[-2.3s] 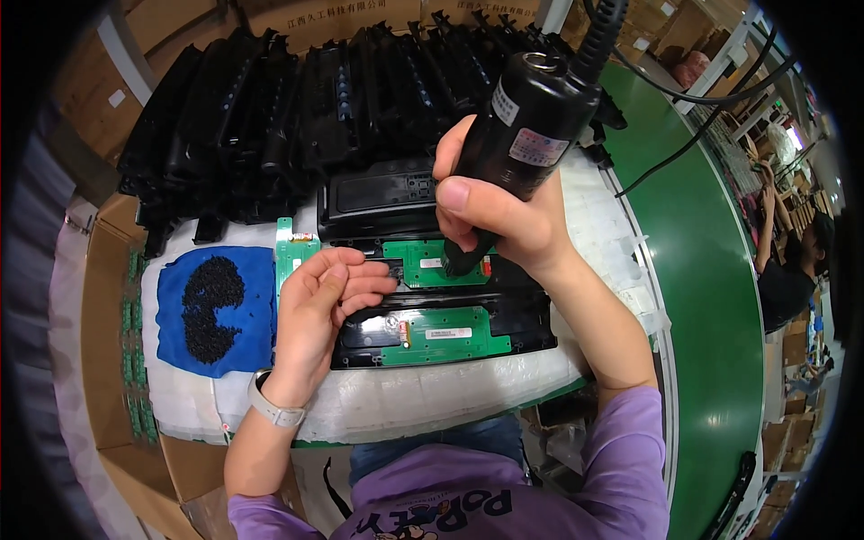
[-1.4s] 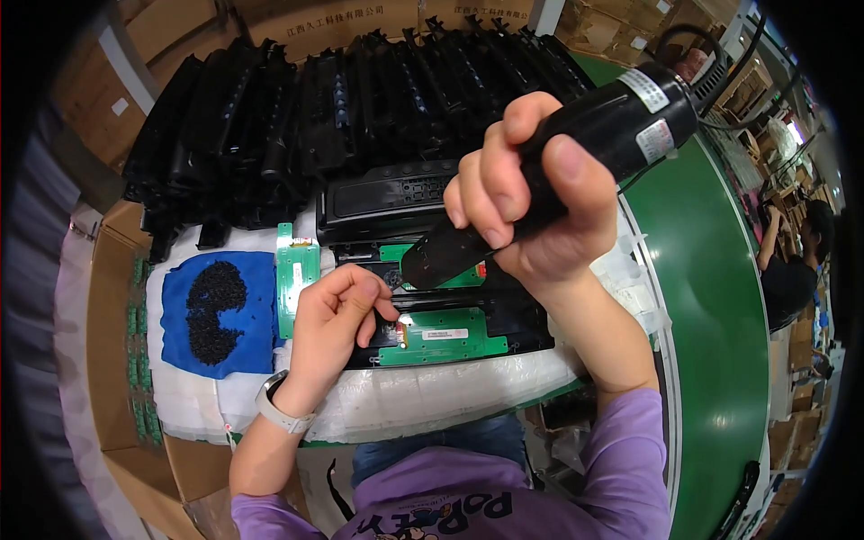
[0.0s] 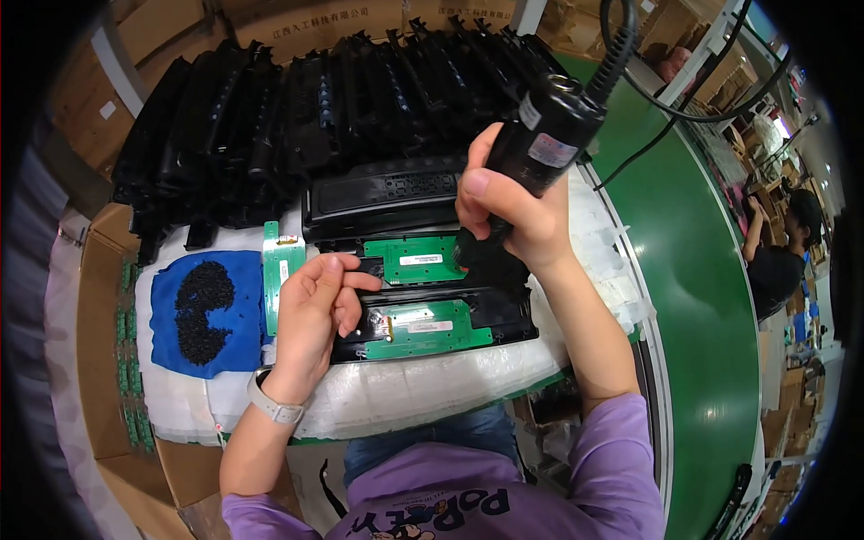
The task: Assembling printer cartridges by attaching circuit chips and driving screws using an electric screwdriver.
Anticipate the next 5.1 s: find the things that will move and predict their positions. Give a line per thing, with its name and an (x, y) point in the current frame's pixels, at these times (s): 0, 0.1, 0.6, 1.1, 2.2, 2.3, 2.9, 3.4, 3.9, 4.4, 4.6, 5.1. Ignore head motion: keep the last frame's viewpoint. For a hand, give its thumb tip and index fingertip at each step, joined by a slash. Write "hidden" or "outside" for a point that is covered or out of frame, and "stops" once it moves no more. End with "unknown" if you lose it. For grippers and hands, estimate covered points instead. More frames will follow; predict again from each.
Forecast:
black electric screwdriver: (532, 155) (523, 155) (572, 177) (592, 220) (590, 153) (581, 145) (554, 138) (529, 143) (521, 125) (563, 169) (537, 192) (490, 178)
left hand: (343, 268)/(356, 266) (345, 263)/(361, 264) (363, 273)/(379, 286) (394, 308)/(388, 308) (250, 278)/(238, 269) (200, 287)/(189, 284) (188, 300)/(186, 305) (341, 266)/(335, 265) (361, 277)/(351, 277) (353, 272)/(362, 272) (350, 278)/(358, 280) (333, 265)/(345, 266)
right hand: (470, 177)/(478, 171) (460, 181)/(473, 177) (528, 181)/(512, 162) (633, 191)/(594, 158) (559, 135)/(544, 142) (544, 132)/(532, 133) (508, 136)/(510, 142) (478, 152)/(491, 163) (474, 137)/(483, 147) (598, 148)/(527, 110) (609, 166)/(531, 126) (539, 117)/(476, 107)

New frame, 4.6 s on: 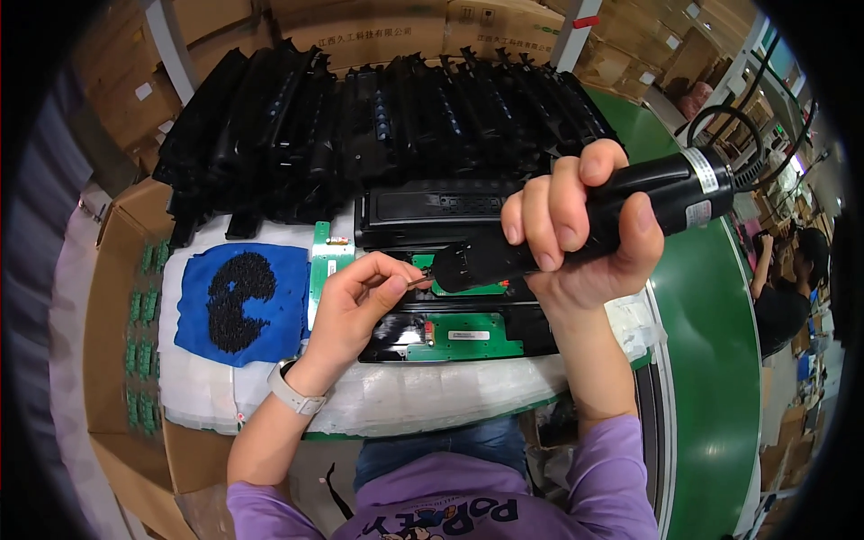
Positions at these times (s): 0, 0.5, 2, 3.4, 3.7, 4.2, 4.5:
black electric screwdriver: (594, 216) (554, 203) (427, 152) (553, 224) (534, 219) (491, 223) (484, 242)
left hand: (407, 280)/(411, 283) (388, 267)/(398, 270) (399, 296)/(390, 292) (419, 310)/(412, 300) (439, 361)/(431, 308) (438, 366)/(433, 316) (440, 365)/(438, 314)
right hand: (646, 201)/(594, 166) (595, 159)/(549, 145) (379, 173)/(397, 184) (583, 176)/(548, 177) (498, 218)/(477, 208) (411, 270)/(428, 250) (408, 289)/(425, 262)

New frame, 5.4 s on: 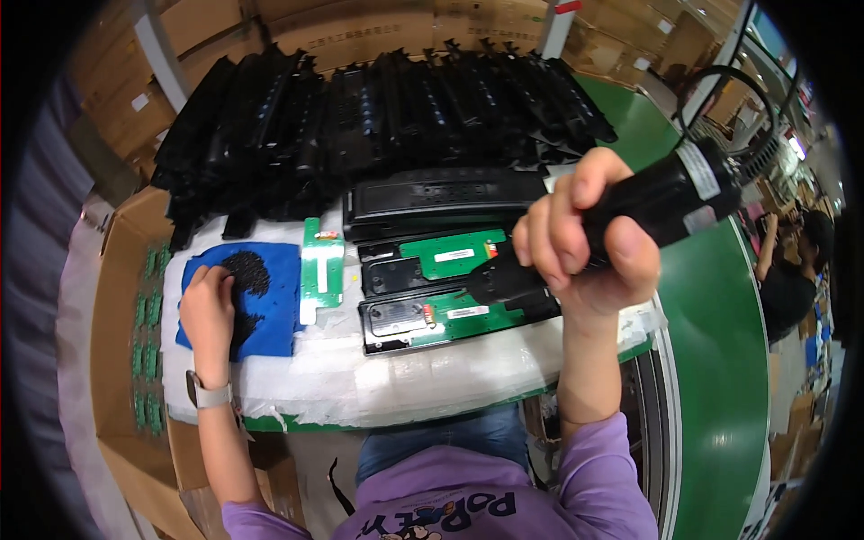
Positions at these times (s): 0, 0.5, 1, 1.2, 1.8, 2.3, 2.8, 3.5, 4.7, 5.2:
black electric screwdriver: (621, 219) (589, 197) (614, 221) (598, 228) (580, 231) (545, 190) (538, 194) (579, 212) (528, 220) (516, 241)
left hand: (225, 279)/(223, 278) (270, 246)/(278, 255) (411, 273)/(422, 282) (409, 281)/(422, 286) (407, 283)/(423, 290) (370, 265)/(389, 259) (383, 263)/(401, 285) (404, 283)/(413, 277) (385, 275)/(400, 266) (388, 271)/(403, 278)
right hand: (623, 234)/(586, 189) (528, 225)/(516, 199) (625, 215)/(581, 181) (651, 219)/(599, 176) (620, 219)/(569, 183) (482, 209)/(481, 196) (466, 221)/(474, 210) (564, 202)/(543, 183) (452, 264)/(457, 237) (432, 301)/(444, 271)

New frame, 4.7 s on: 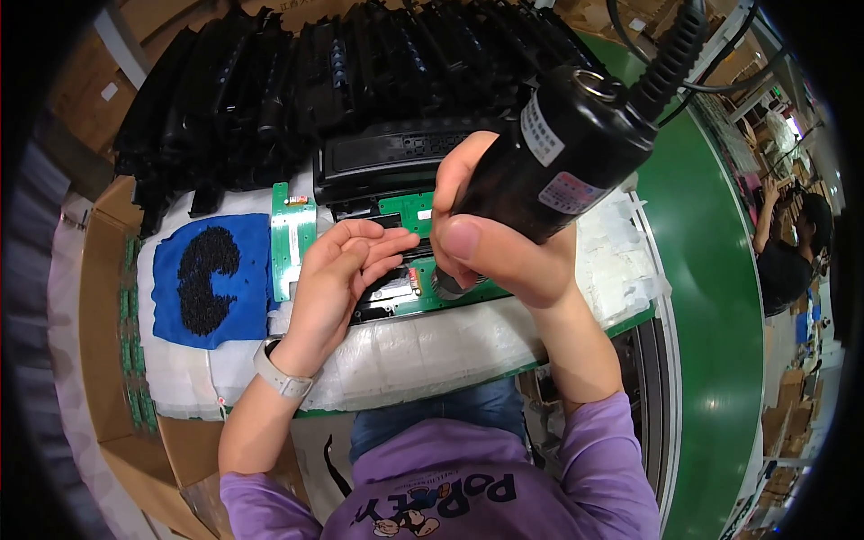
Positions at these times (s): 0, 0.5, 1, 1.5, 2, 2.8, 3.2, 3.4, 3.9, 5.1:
black electric screwdriver: (537, 173) (522, 198) (528, 184) (527, 191) (587, 188) (590, 226) (567, 279) (557, 264) (603, 221) (611, 212)
left hand: (366, 238)/(383, 227) (370, 235)/(387, 241) (391, 241)/(393, 245) (389, 242)/(394, 239) (401, 269)/(410, 259) (354, 241)/(377, 227) (365, 225)/(384, 224) (356, 224)/(378, 233) (402, 267)/(394, 263) (414, 279)/(414, 271)
right hand: (442, 227)/(448, 193) (418, 274)/(432, 237) (423, 258)/(437, 215) (432, 258)/(441, 217) (629, 144)/(595, 119) (520, 278)/(505, 215) (437, 356)/(469, 306) (443, 341)/(465, 300) (677, 209)/(632, 167) (653, 182)/(611, 159)

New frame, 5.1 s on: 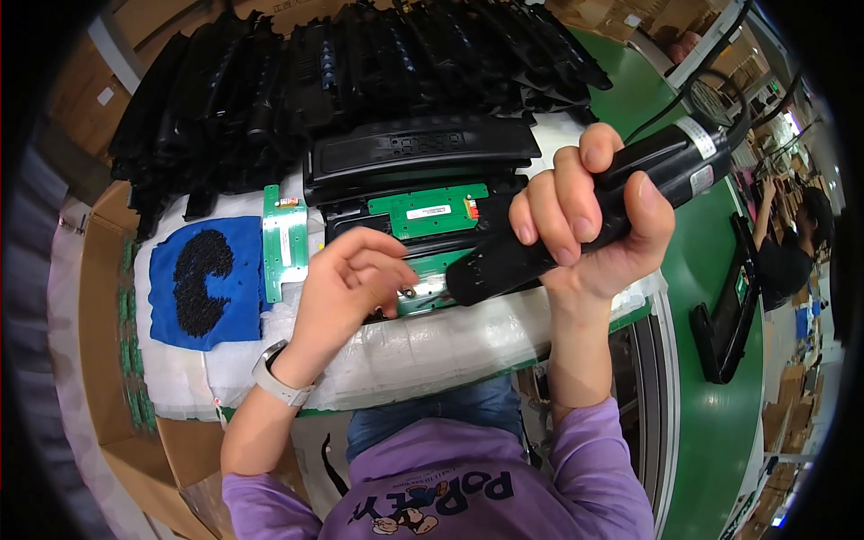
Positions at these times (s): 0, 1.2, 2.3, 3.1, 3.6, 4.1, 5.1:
black electric screwdriver: (597, 209) (572, 216) (586, 233) (512, 236) (476, 256) (413, 276) (606, 230)
left hand: (403, 280)/(402, 272) (365, 229)/(394, 233) (399, 276)/(407, 278) (269, 264)/(243, 236) (191, 277)/(184, 282) (239, 217)/(248, 228) (394, 276)/(400, 265)
right hand: (640, 178)/(596, 155) (489, 260)/(499, 223) (658, 223)/(613, 174) (420, 286)/(418, 236) (370, 317)/(381, 266) (337, 348)/(337, 312) (679, 238)/(638, 172)

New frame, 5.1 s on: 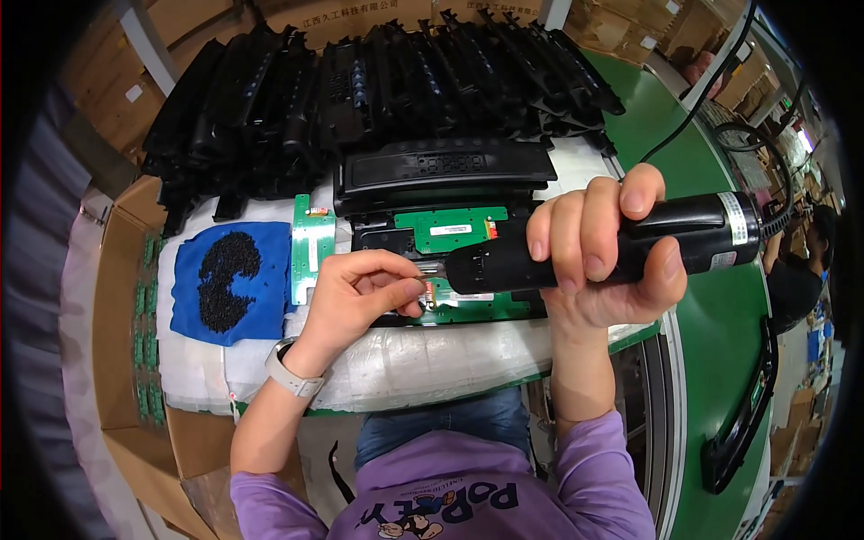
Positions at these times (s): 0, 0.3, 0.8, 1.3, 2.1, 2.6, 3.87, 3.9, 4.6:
black electric screwdriver: (607, 246) (603, 239) (597, 237) (621, 195) (582, 187) (602, 227) (619, 265) (618, 265) (611, 275)
left hand: (415, 287)/(421, 277) (414, 288)/(420, 278) (413, 287)/(417, 277) (411, 280)/(415, 276) (416, 279)/(422, 283) (422, 285)/(427, 283) (420, 276)/(431, 278) (419, 275)/(430, 278) (416, 268)/(420, 265)
right hand: (674, 252)/(636, 193) (661, 233)/(625, 184) (645, 214)/(613, 177) (584, 191)/(569, 178) (516, 201)/(528, 193) (654, 200)/(621, 168) (569, 292)/(566, 249) (565, 293)/(563, 253) (537, 300)/(547, 267)

